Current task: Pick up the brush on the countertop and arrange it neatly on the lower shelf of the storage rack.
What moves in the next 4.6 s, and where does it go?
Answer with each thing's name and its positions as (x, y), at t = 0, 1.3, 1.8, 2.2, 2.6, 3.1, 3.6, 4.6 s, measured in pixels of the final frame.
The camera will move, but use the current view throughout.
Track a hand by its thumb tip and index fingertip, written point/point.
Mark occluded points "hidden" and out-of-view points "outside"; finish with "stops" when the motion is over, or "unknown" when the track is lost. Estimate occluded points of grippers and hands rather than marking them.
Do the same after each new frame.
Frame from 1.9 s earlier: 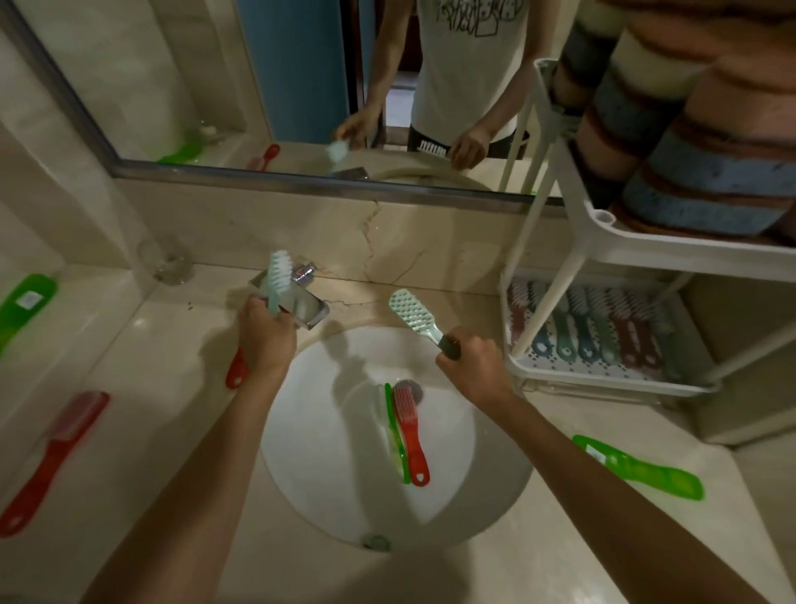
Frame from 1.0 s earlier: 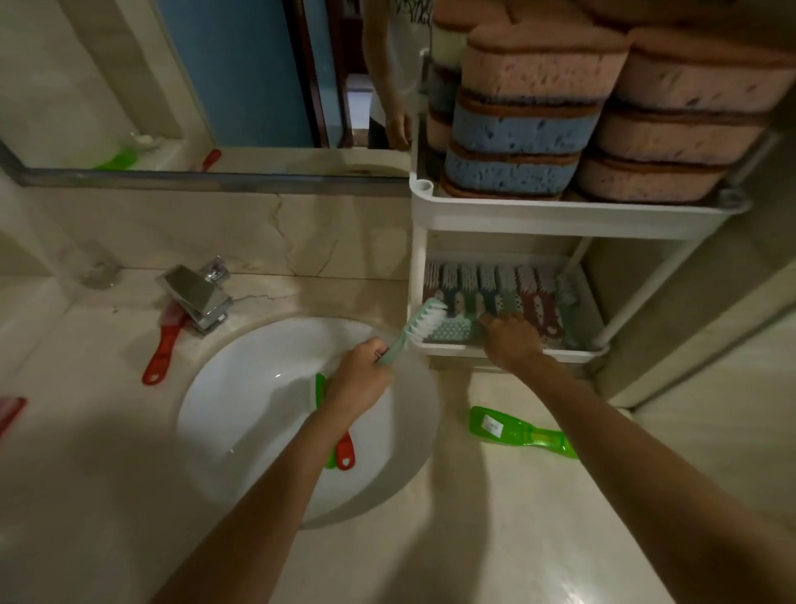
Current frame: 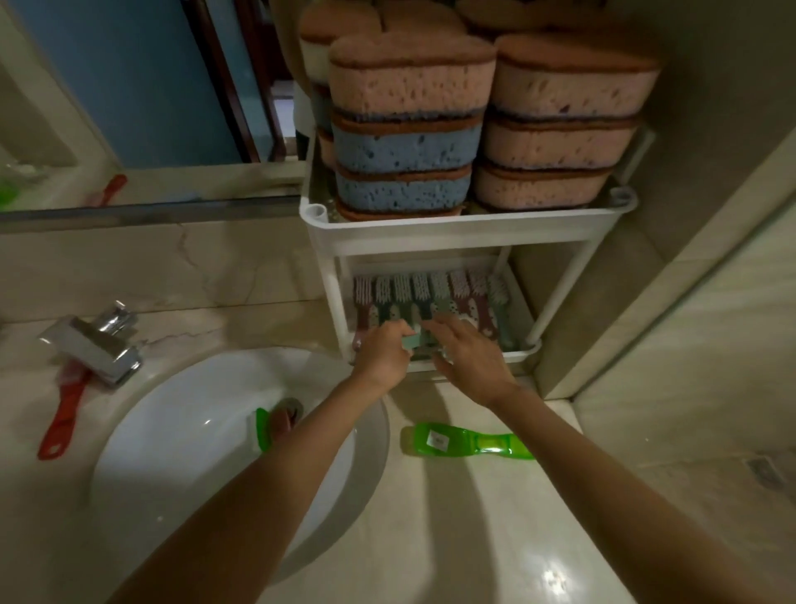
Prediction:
pale green brush with white bristles: (414, 334) (443, 354) (437, 354) (437, 354) (437, 354) (437, 354) (437, 354) hidden
bright green plastic brush: (475, 442) (475, 442) (478, 450) (369, 459) (322, 459) (340, 451) (346, 417) (405, 336)
red plastic brush: (281, 427) (281, 427) (281, 427) (281, 427) (281, 427) (272, 440) (260, 420) (310, 378)
left hand: (400, 344)/(412, 334) (400, 357)/(413, 343) (359, 426)/(369, 426) (261, 467)/(269, 456) (269, 461)/(280, 466) (290, 456)/(260, 437) (265, 435)/(263, 422) (308, 388)/(310, 388)
right hand: (440, 364)/(431, 331) (484, 349)/(485, 346) (473, 466)/(464, 433) (366, 476)/(374, 466) (311, 459)/(326, 449) (338, 454)/(346, 434) (344, 432)/(348, 391) (403, 344)/(394, 317)

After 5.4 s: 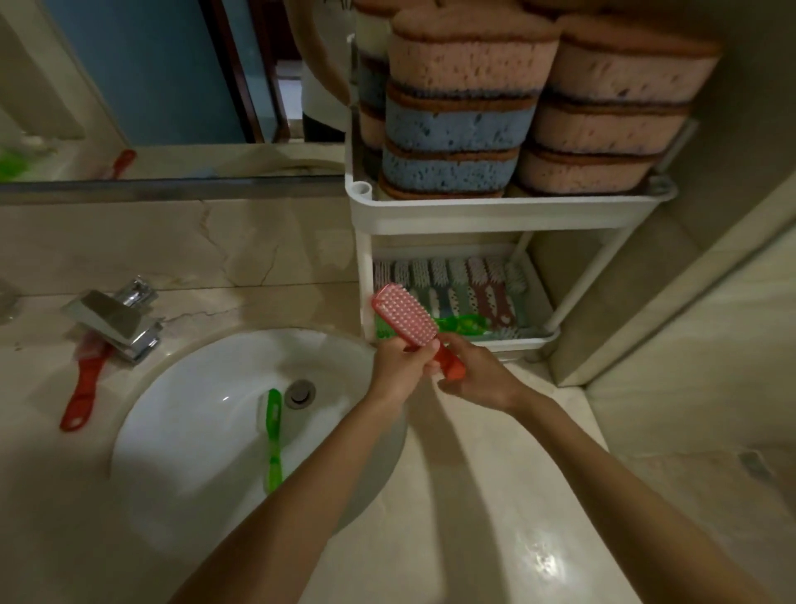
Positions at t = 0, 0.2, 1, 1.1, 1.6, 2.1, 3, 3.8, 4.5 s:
red plastic brush: (419, 333) (439, 310) (425, 301) (425, 302) (401, 300) stops
bright green plastic brush: (274, 442) (274, 442) (274, 442) (274, 442) (274, 442) (274, 442) (182, 420) (173, 402) (403, 396)
red plastic brush: (87, 381) (87, 381) (87, 381) (87, 381) (87, 381) (87, 381) (76, 371) (52, 410) (316, 393)
left hand: (435, 342)/(437, 345) (437, 321)/(443, 329) (404, 337)/(394, 321) (403, 339)/(395, 321) (360, 350)/(371, 339) (194, 460)/(207, 451) (63, 417)/(64, 405) (33, 444)/(43, 442) (290, 419)/(290, 425)
right hand: (440, 379)/(429, 341) (467, 339)/(458, 320) (426, 303)/(413, 305) (428, 300)/(410, 291) (431, 331)/(422, 317) (266, 454)/(285, 448) (186, 443)/(190, 447) (178, 418)/(193, 408) (385, 412)/(398, 422)

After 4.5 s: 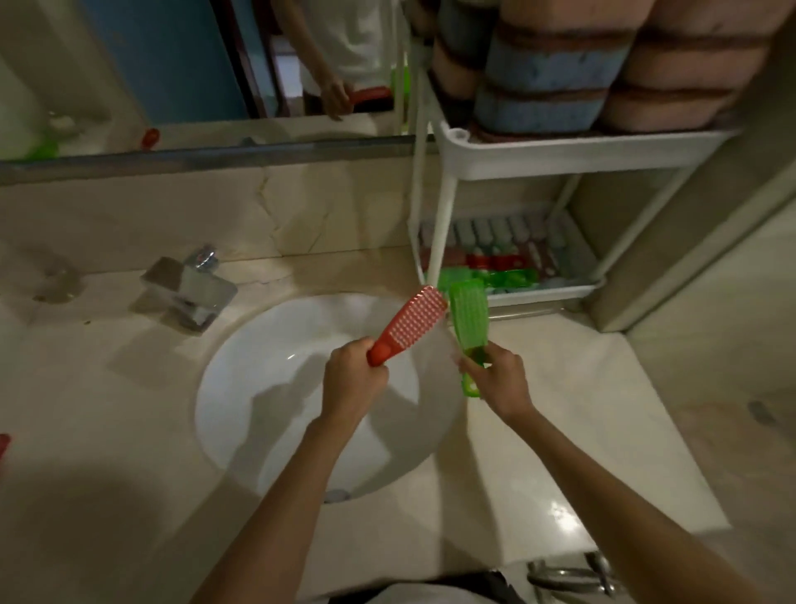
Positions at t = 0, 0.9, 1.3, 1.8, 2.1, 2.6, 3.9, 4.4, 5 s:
bright green plastic brush: (471, 340) (514, 262) (512, 264) (519, 263) (504, 259) stops
red plastic brush: (392, 341) (465, 257) (465, 255) (477, 267) (514, 263) (523, 270) (518, 277) (515, 278) (526, 271)
left hand: (376, 363)/(378, 367) (463, 279)/(457, 274) (465, 275)/(457, 273) (472, 274)/(468, 277) (508, 265)/(502, 268) (520, 269)/(518, 272) (506, 266)/(491, 243) (496, 263)/(487, 245) (489, 251)/(491, 242)
right hand: (457, 355)/(468, 364) (521, 252)/(516, 248) (518, 249)/(507, 256) (528, 269)/(533, 244) (532, 267)/(529, 236) (557, 267)/(547, 254) (555, 270)/(546, 258) (558, 269)/(550, 251) (560, 282)/(553, 264)

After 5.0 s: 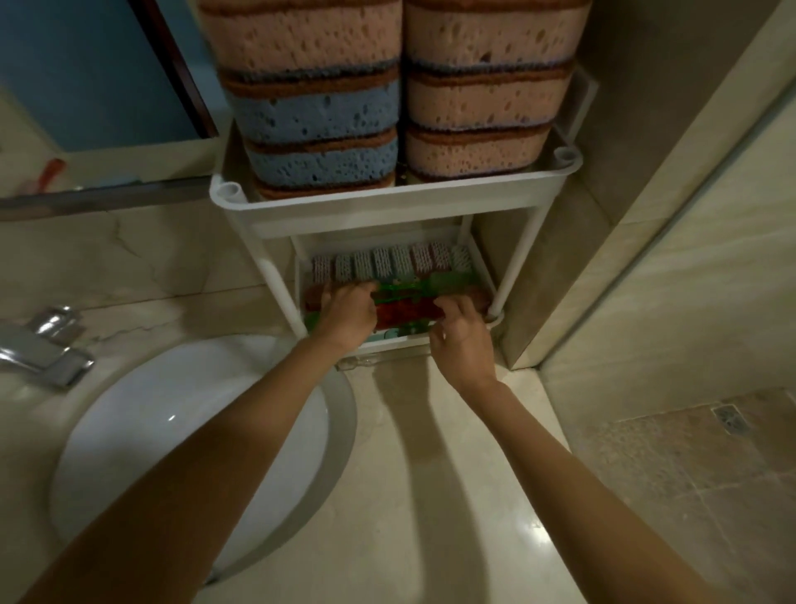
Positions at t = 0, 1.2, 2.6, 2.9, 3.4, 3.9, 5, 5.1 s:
red plastic brush: hidden outside outside outside outside (224, 401) (431, 297) (429, 295)
bright green plastic brush: hidden outside outside outside outside (162, 428) (377, 288) (376, 285)
left hand: (365, 293)/(375, 280) outside outside outside outside (132, 411)/(129, 374) (382, 287)/(376, 283) (380, 284)/(374, 277)
right hand: (441, 327)/(436, 305) outside outside outside outside (230, 467)/(235, 441) (417, 324)/(439, 299) (416, 322)/(437, 294)

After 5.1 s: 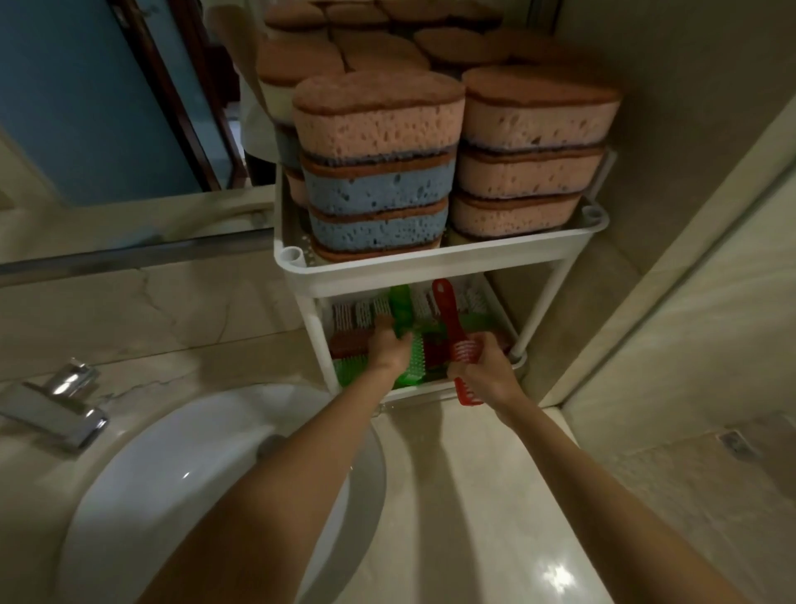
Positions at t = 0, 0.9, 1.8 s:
red plastic brush: (456, 340) (451, 330) (420, 324)
left hand: (407, 330)/(398, 323) (407, 345)/(406, 341) (403, 357)/(402, 336)
right hand: (447, 367)/(463, 339) (439, 354)/(459, 328) (429, 349)/(434, 321)

